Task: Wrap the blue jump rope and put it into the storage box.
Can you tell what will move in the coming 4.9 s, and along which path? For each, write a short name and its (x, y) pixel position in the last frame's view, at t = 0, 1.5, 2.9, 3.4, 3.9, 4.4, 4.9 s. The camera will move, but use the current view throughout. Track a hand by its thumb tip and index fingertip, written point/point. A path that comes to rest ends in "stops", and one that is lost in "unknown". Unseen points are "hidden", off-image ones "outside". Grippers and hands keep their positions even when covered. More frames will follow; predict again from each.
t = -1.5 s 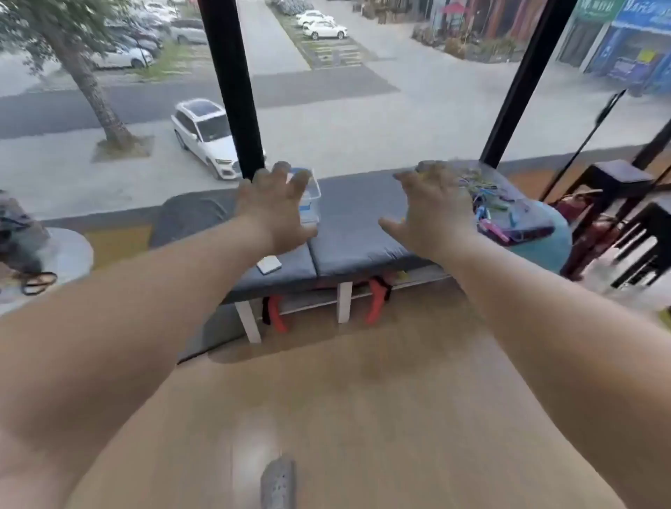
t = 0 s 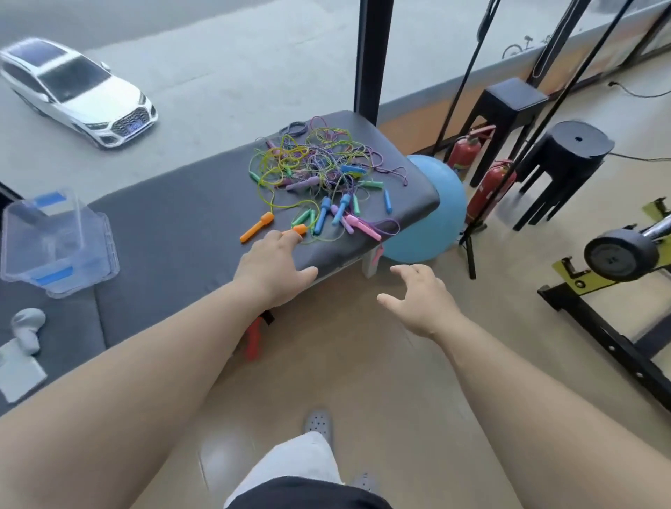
blue-handled striped jump rope: (329, 194) (329, 194) (331, 169) (338, 100) (335, 101) (336, 133) (340, 102)
left hand: (315, 268)/(299, 238) (343, 172)/(326, 178) (328, 161)/(331, 161) (335, 94)/(336, 97) (342, 98)/(338, 107) (329, 125)/(332, 121) (351, 116)/(346, 109)
right hand: (379, 295)/(393, 270) (372, 154)/(369, 155) (339, 150)/(337, 157) (346, 77)/(340, 80) (350, 78)/(341, 79) (345, 111)/(359, 112) (350, 44)/(363, 60)

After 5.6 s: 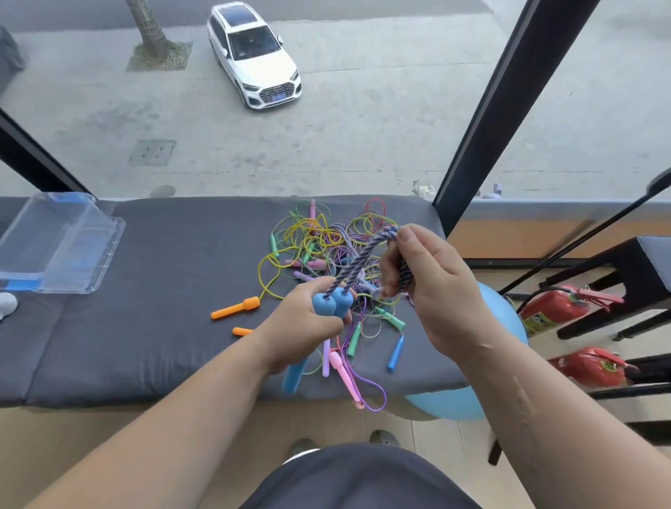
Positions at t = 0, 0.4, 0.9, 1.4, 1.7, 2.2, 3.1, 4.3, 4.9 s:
blue-handled striped jump rope: (341, 292) (291, 291) (269, 297) (248, 302) (241, 300) (260, 304) (300, 371) (288, 345) (294, 377)
left hand: (336, 327)/(346, 302) (285, 269)/(294, 250) (277, 268)/(291, 265) (266, 289)/(260, 265) (268, 281)/(260, 275) (282, 304)/(287, 290) (295, 396)/(292, 371) (271, 365)/(266, 356) (263, 390)/(266, 383)
right hand: (398, 232)/(392, 266) (321, 325)/(334, 339) (286, 338)/(314, 340) (274, 365)/(293, 332) (267, 369)/(281, 323) (284, 365)/(292, 361) (319, 376)/(327, 356) (322, 351)/(344, 360) (329, 329)/(330, 333)

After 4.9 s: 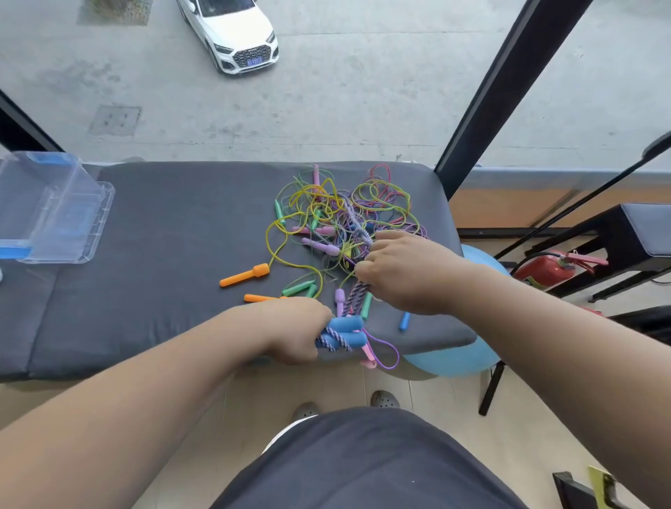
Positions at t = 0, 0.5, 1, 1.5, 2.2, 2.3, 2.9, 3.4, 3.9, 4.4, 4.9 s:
blue-handled striped jump rope: (342, 327) (333, 261) (352, 274) (331, 312) (334, 261) (336, 261) (335, 248) (363, 305) (331, 285) (340, 261) (368, 335)
left hand: (310, 341)/(311, 335) (305, 281)/(299, 274) (331, 315)/(338, 302) (292, 315)/(300, 312) (321, 291)/(313, 285) (315, 286)/(307, 279) (314, 271)/(308, 260) (326, 330)/(328, 315) (308, 297)/(309, 294) (329, 297)/(325, 271) (334, 343)/(361, 325)
right hand: (374, 281)/(380, 282) (383, 297)/(392, 298) (390, 285)/(392, 290) (354, 261)/(355, 264) (363, 296)/(380, 301) (351, 294)/(372, 301) (373, 274)/(392, 283) (379, 264)/(387, 266) (361, 306)/(372, 295) (380, 296)/(399, 302) (378, 300)/(384, 299)

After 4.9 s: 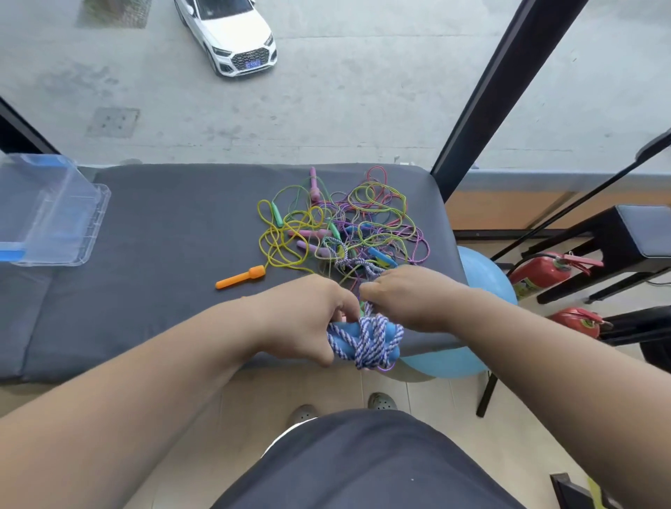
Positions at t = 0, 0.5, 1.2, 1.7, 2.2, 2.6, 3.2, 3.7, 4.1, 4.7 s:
blue-handled striped jump rope: (362, 340) (344, 318) (348, 275) (349, 249) (347, 290) (336, 240) (357, 243) (371, 327) (338, 264) (312, 236)
left hand: (328, 348)/(354, 330) (312, 319)/(324, 306) (328, 285)/(318, 282) (336, 283)/(337, 273) (313, 289)/(329, 283) (327, 256)/(305, 256) (350, 275)/(347, 255) (352, 341)/(355, 313) (337, 291)/(313, 272) (315, 262)/(293, 237)
right hand: (373, 305)/(378, 304) (357, 292)/(370, 294) (373, 312)/(387, 323) (372, 288)/(387, 296) (359, 230)/(373, 231) (346, 260)/(370, 268) (376, 260)/(390, 267) (372, 267)/(386, 266) (353, 261)/(370, 264) (369, 272)/(381, 279)

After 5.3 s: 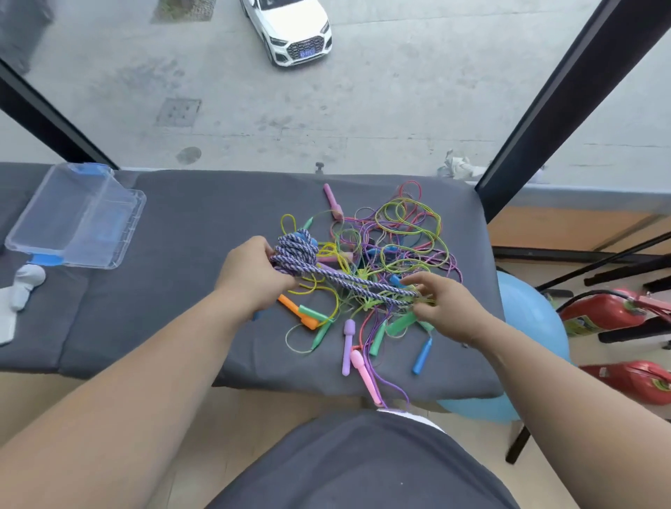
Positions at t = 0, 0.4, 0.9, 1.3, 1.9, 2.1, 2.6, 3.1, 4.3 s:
blue-handled striped jump rope: (297, 258) (314, 238) (387, 204) (369, 191) (378, 222) (387, 232) (338, 230) (353, 209) (378, 217)
green-handled thin jump rope: (401, 318) (457, 294) (429, 282) (409, 272) (410, 287) (415, 286) (407, 245) (426, 255) (415, 238)
left hand: (300, 278)/(276, 267) (329, 249)/(314, 251) (408, 214)/(381, 205) (389, 191)/(383, 185) (400, 225)/(389, 212) (406, 230)/(401, 227) (349, 223)/(344, 223) (361, 198)/(361, 204) (391, 210)/(386, 211)
right hand: (416, 309)/(400, 288) (441, 285)/(437, 270) (392, 280)/(390, 240) (395, 256)/(401, 269) (407, 265)/(405, 266) (412, 252)/(410, 253) (466, 220)/(468, 236) (427, 255)/(423, 224) (424, 243)/(423, 217)

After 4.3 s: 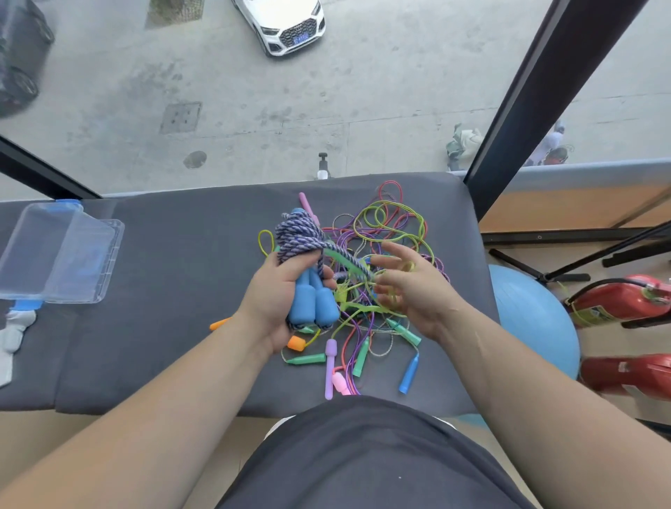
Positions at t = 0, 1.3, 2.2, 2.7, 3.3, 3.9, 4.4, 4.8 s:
blue-handled striped jump rope: (306, 262) (250, 237) (298, 252) (306, 248) (362, 335) (325, 288) (353, 274) (349, 266)
green-handled thin jump rope: (362, 275) (411, 293) (378, 377) stops
left hand: (320, 253)/(316, 254) (255, 218)/(262, 221) (316, 275)/(281, 256) (320, 274)/(310, 247) (344, 359)/(359, 326) (343, 308)/(307, 270) (350, 280)/(364, 274) (341, 262)/(368, 255)
right hand: (373, 280)/(374, 247) (425, 274)/(422, 288) (339, 279)/(373, 299) (367, 282)/(392, 300) (377, 311)/(385, 314) (338, 280)/(349, 288) (367, 274)/(378, 276) (374, 281)/(387, 282)

